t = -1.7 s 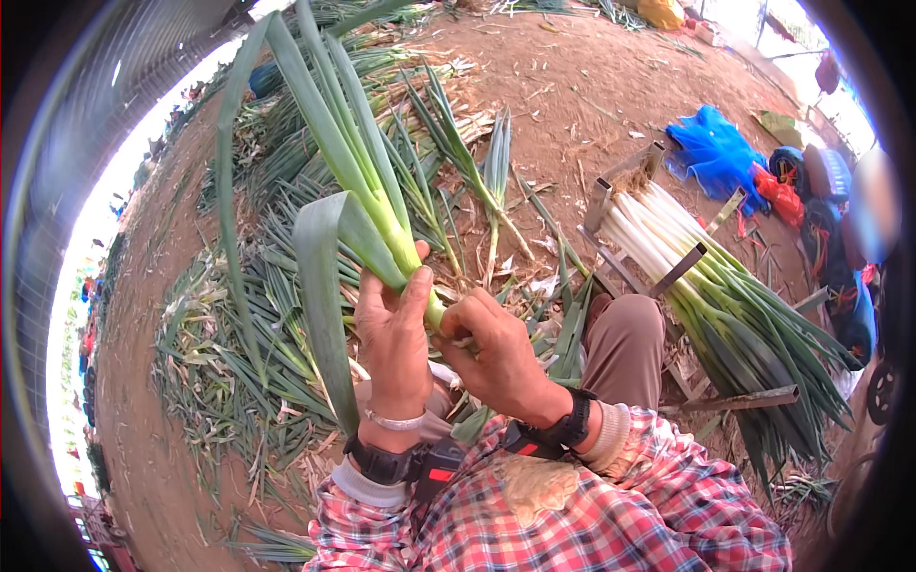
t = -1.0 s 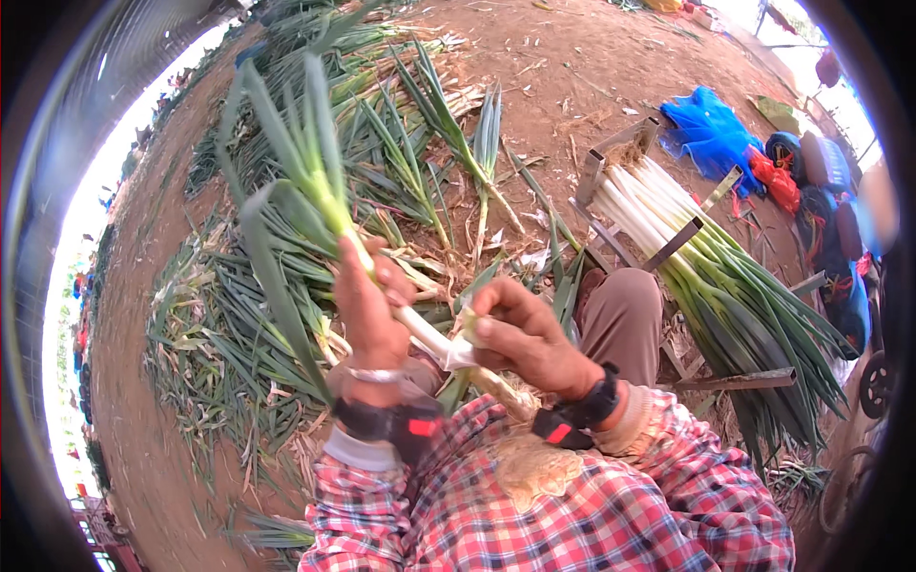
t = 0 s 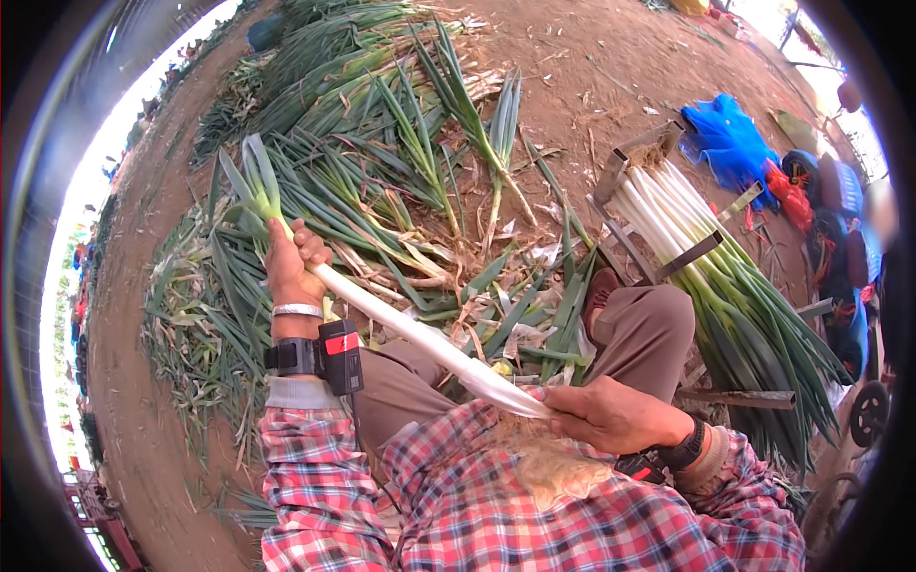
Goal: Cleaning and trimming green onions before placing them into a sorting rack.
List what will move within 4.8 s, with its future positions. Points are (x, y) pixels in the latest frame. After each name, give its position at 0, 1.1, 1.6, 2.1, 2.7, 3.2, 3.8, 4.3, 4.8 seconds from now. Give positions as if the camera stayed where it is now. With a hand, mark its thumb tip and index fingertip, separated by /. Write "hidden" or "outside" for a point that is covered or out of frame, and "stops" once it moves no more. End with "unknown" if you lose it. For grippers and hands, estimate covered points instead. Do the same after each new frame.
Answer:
large green onion with drooping leaves: (312, 263) (239, 248) (257, 274) (218, 306) (218, 355) (222, 368) (224, 375) (214, 361) (218, 369)
left hand: (267, 219)/(298, 222) (180, 218)/(209, 209) (179, 232)/(216, 214) (137, 274)/(171, 257) (128, 339)/(161, 325) (144, 369)/(179, 325) (145, 378)/(183, 332) (158, 357)/(170, 320) (173, 360)/(181, 340)
right hand: (554, 426)/(561, 417) (425, 355)/(410, 317) (407, 372)/(401, 351) (536, 322)/(535, 324) (437, 395)/(440, 381) (441, 374)/(444, 357) (388, 389)/(393, 377) (403, 377)/(405, 366) (496, 311)/(496, 291)

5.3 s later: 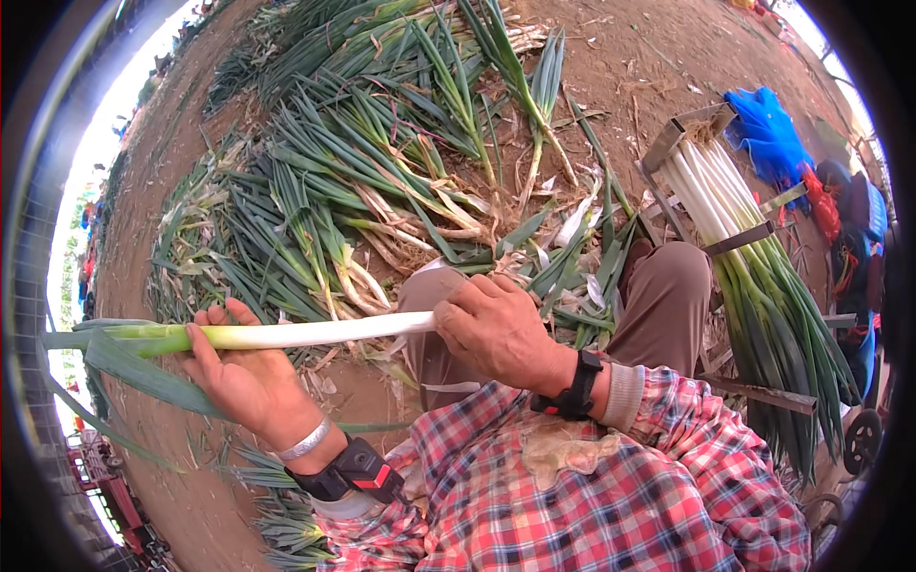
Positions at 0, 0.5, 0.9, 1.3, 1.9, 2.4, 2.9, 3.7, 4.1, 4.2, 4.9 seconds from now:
large green onion with drooping leaves: (229, 337) (232, 342) (240, 360) (243, 358) (245, 357) (244, 361) (252, 358) (261, 364) stops
left hand: (185, 328)/(194, 322) (184, 342)/(182, 316) (177, 357)/(180, 322) (183, 352)/(180, 325) (183, 353)/(173, 325) (182, 359)/(173, 322) (180, 353)/(171, 318) (183, 360)/(171, 310) (185, 364)/(170, 301) (189, 367)/(172, 301) (190, 333)/(207, 359)
right hand: (450, 327)/(451, 318) (454, 312)/(460, 307) (501, 294)/(508, 290) (472, 336)/(476, 327) (469, 335)/(476, 327) (477, 317)/(480, 311) (482, 336)/(488, 326) (504, 310)/(500, 303) (481, 325)/(488, 320) (500, 302)/(506, 298) (486, 331)/(487, 318)

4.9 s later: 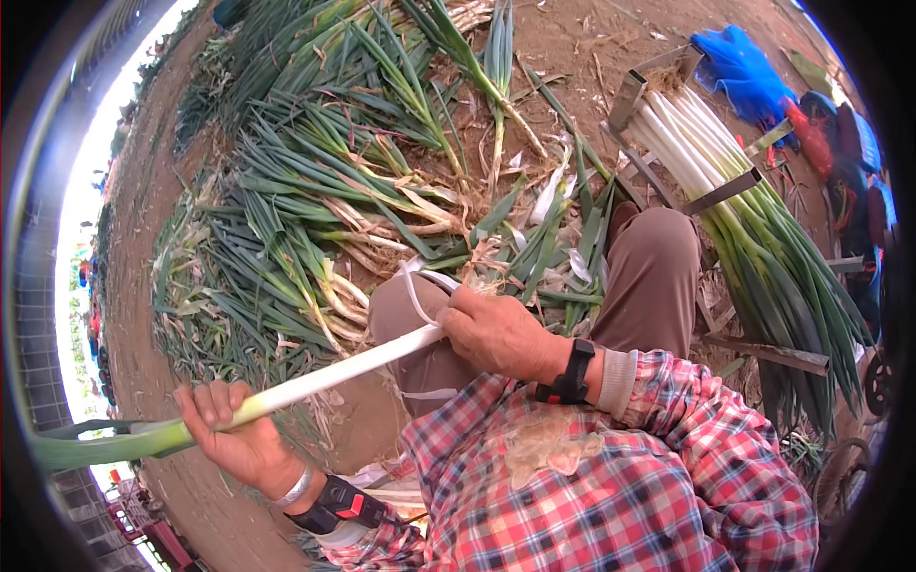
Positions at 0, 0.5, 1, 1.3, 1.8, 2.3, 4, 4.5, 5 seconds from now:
large green onion with drooping leaves: (236, 413) (244, 406) (248, 416) (239, 386) (537, 105) hidden (760, 200) (746, 205) (733, 198)
left hand: (176, 391)/(195, 410) (173, 399)/(195, 413) (180, 417)/(193, 418) (170, 396)/(185, 391) (312, 39)/(418, 64) (749, 133)/(743, 119) (682, 146)/(693, 132) (678, 150)/(688, 136) (676, 151)/(683, 141)
right hand: (452, 335)/(451, 322) (505, 273)/(497, 250) (465, 343)/(468, 338) (533, 247)/(529, 245) (579, 162)/(526, 56) unknown

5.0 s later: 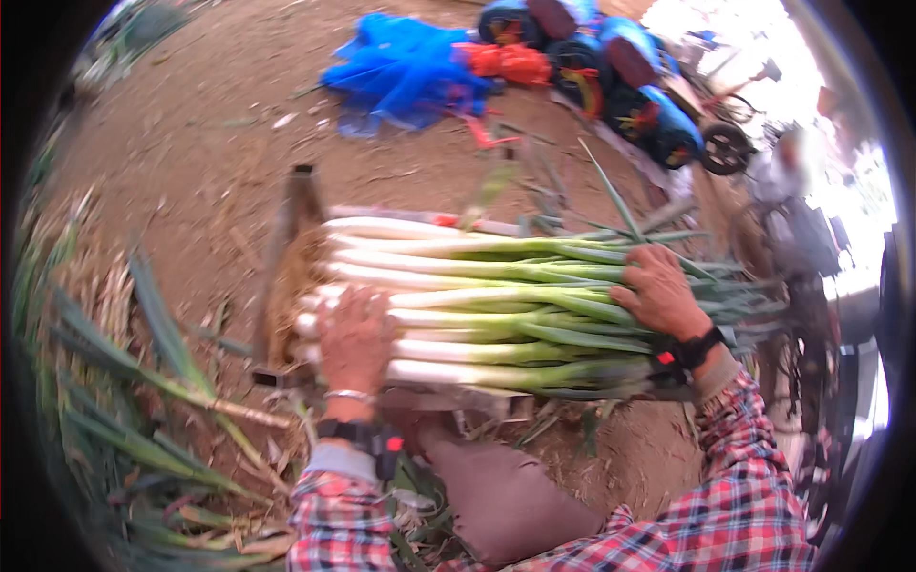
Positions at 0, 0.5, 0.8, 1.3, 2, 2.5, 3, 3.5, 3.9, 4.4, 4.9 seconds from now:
thin green onion with fanned leaves: hidden hidden hidden hidden outside (169, 511) (170, 544) stops
slender green onion with curved stalk: hidden hidden hidden hidden hidden outside outside outside outside outside (285, 562)
left hand: (387, 319)/(385, 294) (400, 313)/(395, 289) (317, 498)/(309, 484) outside outside (282, 571)/(262, 560) outside outside outside (257, 565)/(257, 561) outside
right hand: (625, 291)/(640, 285) (672, 261)/(666, 255) (625, 353)/(611, 336) (205, 566)/(187, 544) (258, 522)/(239, 511) (219, 454)/(214, 438) (268, 511)/(255, 497) (261, 521)/(266, 514) (266, 545)/(264, 533) (239, 538)/(242, 533) (305, 549)/(287, 531)

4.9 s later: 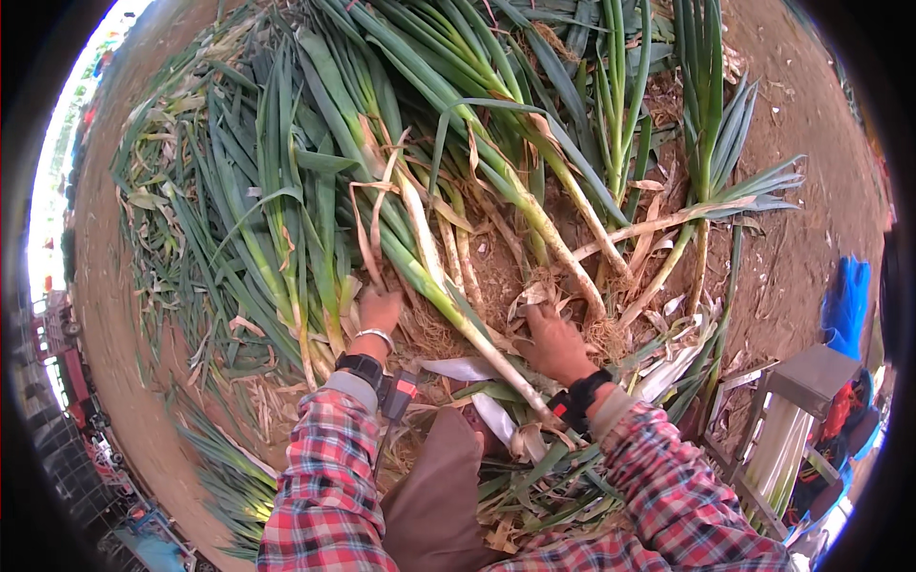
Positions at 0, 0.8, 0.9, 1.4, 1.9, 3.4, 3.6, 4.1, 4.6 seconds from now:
slender green onion with curved stalk: (425, 282) (498, 216) (486, 248) stops
thick green onion with straight leaves: (365, 250) (371, 287) (397, 303) (557, 512) outside (89, 503) (123, 560) hidden hidden
left hand: (393, 284)/(382, 282) (410, 372)/(410, 380) (457, 393)/(453, 393) (417, 443)/(426, 427) outside unknown
right hand: (513, 342)/(526, 309) (546, 240)/(563, 210) (487, 296)/(496, 274) outside/(627, 549) outside (673, 559)/(683, 552) outside outside outside

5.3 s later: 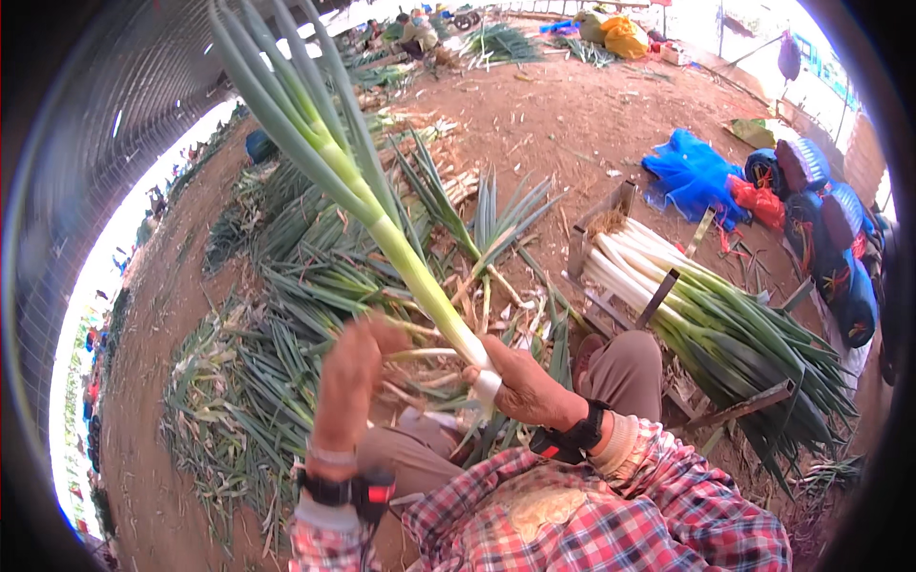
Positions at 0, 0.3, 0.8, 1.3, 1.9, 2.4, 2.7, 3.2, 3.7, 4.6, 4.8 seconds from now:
thick green onion with straight leaves: (401, 255) (351, 290) (301, 347) (320, 354) (330, 339) (369, 291) (370, 295) (378, 311) (367, 314) (335, 334) (255, 357)
left hand: (382, 348)/(402, 338) (321, 236)/(323, 222) (232, 304)/(262, 282) (251, 327)/(303, 309) (266, 312)/(319, 303) (326, 272)/(370, 276) (331, 274)/(380, 271) (350, 275)/(364, 250) (356, 270)/(350, 260) (279, 284)/(308, 272) (196, 324)/(218, 311)
right hand: (466, 375)/(462, 351) (506, 413)/(495, 381) (456, 403)/(435, 380) (391, 393)/(406, 392) (405, 375)/(408, 380) (374, 315)/(384, 305) (402, 284)/(395, 305) (438, 284)/(427, 312) (415, 374)/(441, 345) (472, 321)/(456, 352) (556, 376)/(552, 386)

